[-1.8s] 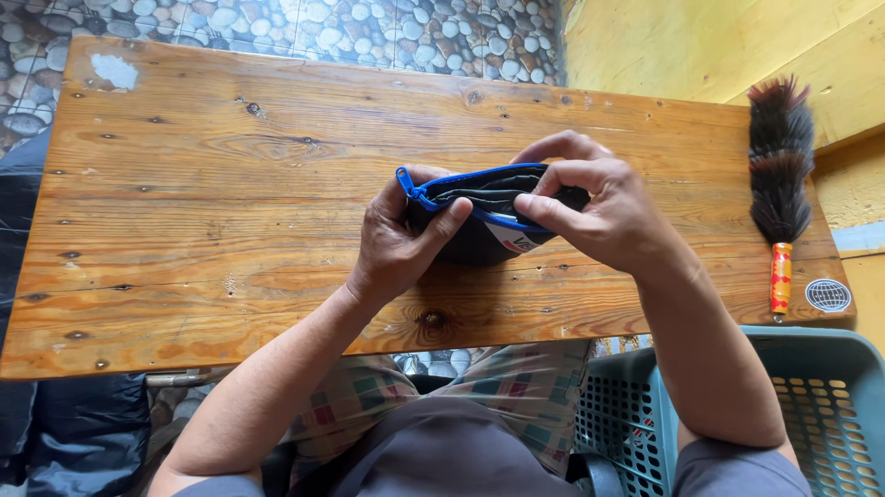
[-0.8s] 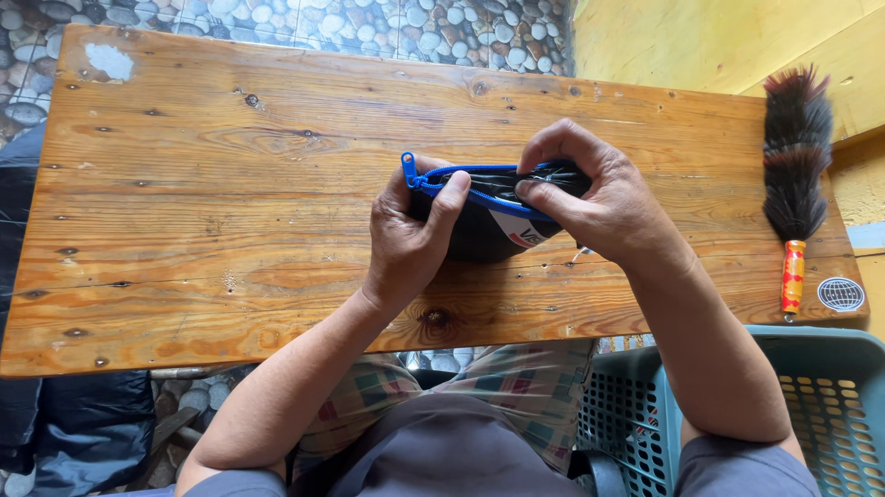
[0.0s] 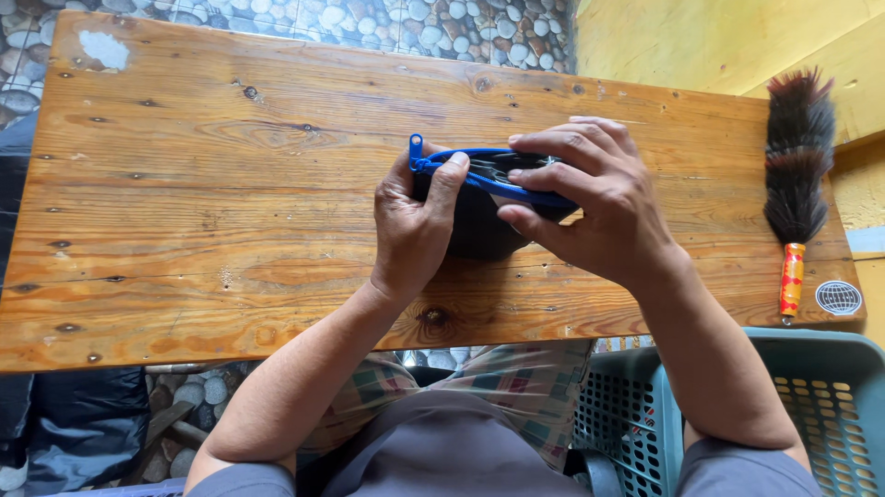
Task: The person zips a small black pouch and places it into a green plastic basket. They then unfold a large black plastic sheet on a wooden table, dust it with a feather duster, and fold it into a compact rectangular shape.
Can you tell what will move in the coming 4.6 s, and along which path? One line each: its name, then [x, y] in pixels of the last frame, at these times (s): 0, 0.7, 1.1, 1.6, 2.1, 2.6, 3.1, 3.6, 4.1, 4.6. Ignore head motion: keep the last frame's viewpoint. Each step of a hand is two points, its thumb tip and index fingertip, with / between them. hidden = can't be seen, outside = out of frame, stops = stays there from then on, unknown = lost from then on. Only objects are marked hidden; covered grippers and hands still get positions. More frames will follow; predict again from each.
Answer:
left hand: [458, 157]/[456, 173] [480, 189]/[465, 170] [483, 206]/[453, 174] [483, 200]/[449, 182] [486, 199]/[472, 176] [486, 194]/[470, 181] [488, 193]/[474, 185] [475, 193]/[457, 174] [473, 189]/[438, 189] [466, 187]/[467, 143]
right hand: [500, 211]/[517, 184] [502, 200]/[517, 194] [501, 199]/[516, 193] [502, 191]/[516, 191] [501, 193]/[502, 180] [501, 193]/[503, 179] [501, 192]/[498, 170] [499, 189]/[500, 179] [500, 195]/[504, 179] [486, 183]/[490, 178]

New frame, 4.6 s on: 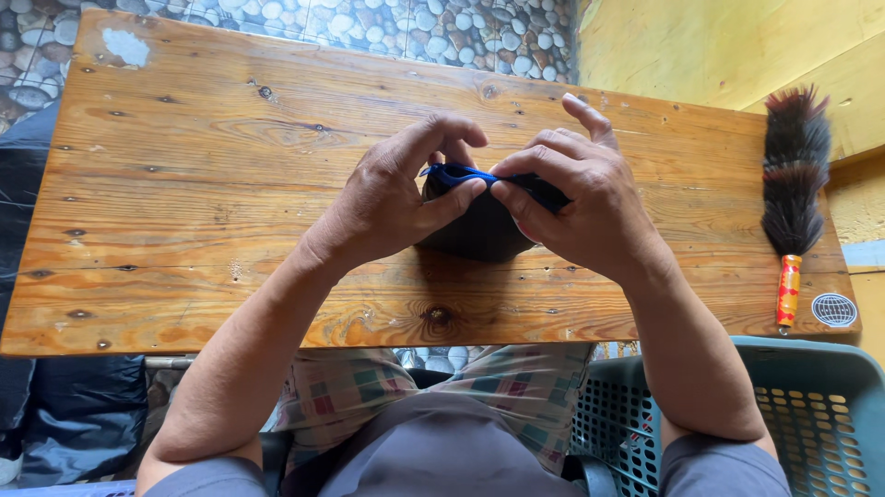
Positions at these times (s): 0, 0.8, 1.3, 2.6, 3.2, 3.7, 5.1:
small black pouch with blue zipper: [491, 214] [497, 209] [500, 212] [484, 245] [462, 242] [467, 244] [475, 220]
left hand: [476, 188]/[479, 146] [470, 231]/[464, 195] [478, 208]/[475, 158] [470, 182]/[468, 161] [469, 173]/[460, 177] [473, 178]/[463, 173] [462, 162]/[463, 148]
right hand: [496, 185]/[499, 179] [518, 171]/[522, 171] [518, 174]/[523, 174] [427, 187]/[445, 147] [427, 157]/[451, 151] [448, 171]/[441, 161] [487, 151]/[480, 135]

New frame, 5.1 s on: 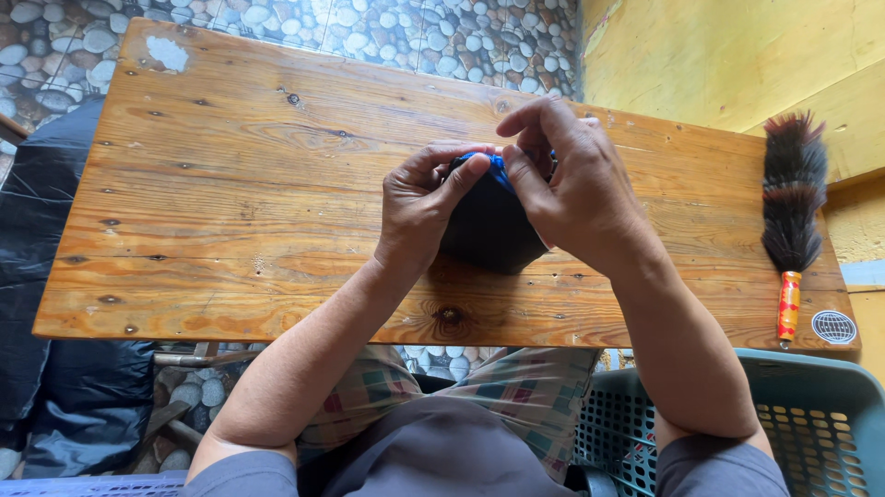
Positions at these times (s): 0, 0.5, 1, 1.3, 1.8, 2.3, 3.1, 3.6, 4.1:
small black pouch with blue zipper: [495, 218] [491, 205] [530, 207] [536, 208] [534, 215] [535, 216] [538, 223] stops
left hand: [484, 164]/[485, 151] [456, 160]/[448, 153] [538, 207]/[540, 179] [530, 200]/[525, 183] [530, 204]/[525, 193] [537, 209]/[521, 196] [537, 211]/[512, 212] [549, 216]/[560, 187] [548, 217]/[539, 208]
right hand: [509, 154]/[503, 138] [531, 215]/[546, 156] [544, 203]/[552, 182] [534, 207]/[544, 192] [535, 220]/[540, 207] [545, 215]/[560, 178] [551, 219]/[565, 216] [552, 215]/[562, 217] [553, 215]/[560, 209]

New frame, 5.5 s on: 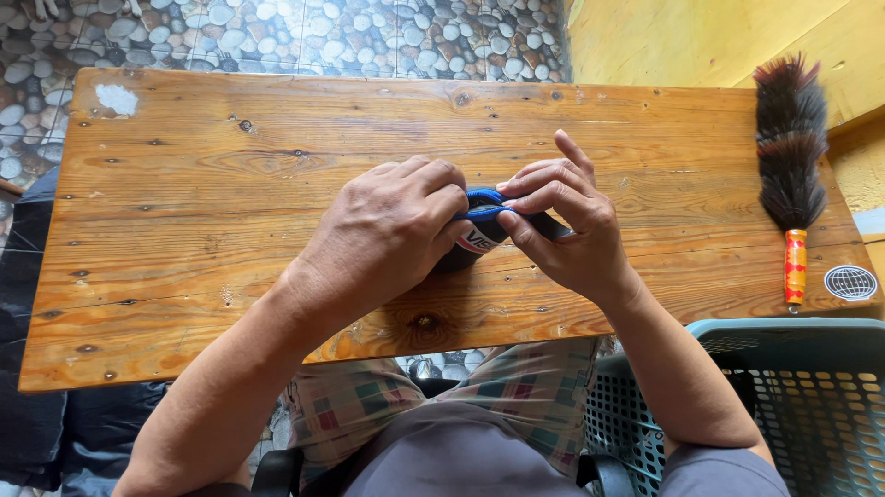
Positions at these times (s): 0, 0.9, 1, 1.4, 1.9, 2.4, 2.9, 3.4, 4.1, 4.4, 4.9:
small black pouch with blue zipper: [480, 232] [475, 234] [476, 233] [469, 230] [460, 238] [460, 236] [452, 241] [439, 237] [443, 235] [446, 236] [450, 239]
left hand: [473, 224]/[450, 214] [470, 228]/[447, 214] [471, 231]/[452, 202] [466, 220]/[437, 213] [463, 226]/[434, 222] [451, 221]/[443, 190] [448, 218]/[439, 207] [407, 227]/[428, 195] [397, 201]/[405, 199] [392, 198]/[409, 190] [412, 190]/[423, 192]
right hand: [500, 214]/[514, 218] [486, 221]/[485, 208] [486, 220]/[487, 207] [484, 218]/[486, 205] [463, 228]/[461, 201] [466, 219]/[464, 205] [453, 228]/[455, 206] [458, 216]/[457, 206] [457, 212]/[457, 202] stops

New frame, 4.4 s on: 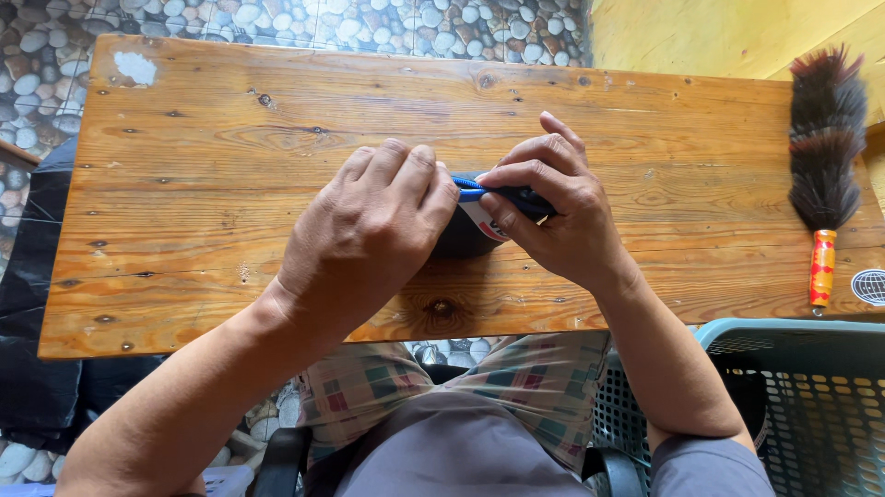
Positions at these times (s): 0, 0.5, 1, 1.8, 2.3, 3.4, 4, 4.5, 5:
left hand: [419, 178]/[437, 170] [440, 170]/[451, 173] [430, 170]/[432, 194] [413, 186]/[431, 183] [421, 172]/[431, 173] [427, 173]/[438, 178] [436, 157]/[441, 172] [452, 198]/[464, 152] [455, 183]/[455, 164]
right hand: [484, 197]/[484, 184] [482, 196]/[486, 180] [480, 198]/[485, 181] [481, 194]/[483, 179] [474, 195]/[479, 177] [470, 194]/[476, 180] [471, 191]/[479, 175] [467, 190]/[473, 177] [469, 188]/[472, 154]

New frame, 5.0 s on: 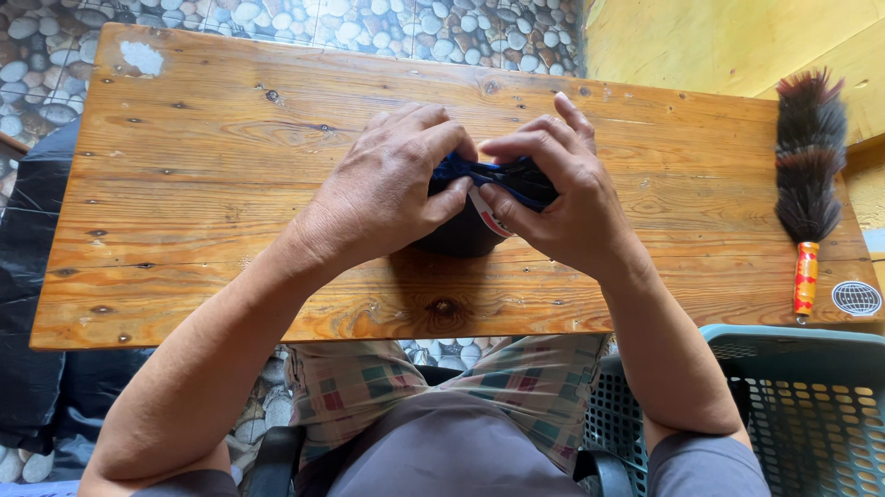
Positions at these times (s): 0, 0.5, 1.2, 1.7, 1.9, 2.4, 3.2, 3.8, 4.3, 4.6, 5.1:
small black pouch with blue zipper: [472, 211] [466, 208] [457, 208] [477, 221] [480, 221] [474, 216] [491, 201] [501, 203] [501, 207] [507, 208] [510, 207]
left hand: [468, 183]/[469, 164] [465, 184]/[472, 144] [455, 164]/[445, 156] [441, 156]/[447, 168] [446, 161]/[452, 163] [453, 140]/[473, 145] [474, 152]/[476, 145] [477, 142]/[491, 145] [490, 139]/[511, 145] [508, 165]/[521, 151] [513, 170]/[528, 142]
right hand: [482, 188]/[487, 154] [478, 189]/[486, 170] [473, 189]/[482, 176] [475, 192]/[486, 177] [479, 190]/[488, 175] [478, 183]/[492, 167] [525, 190]/[545, 153] [526, 185]/[533, 174] [522, 187]/[529, 171] [520, 184]/[538, 156] [523, 191]/[552, 176]

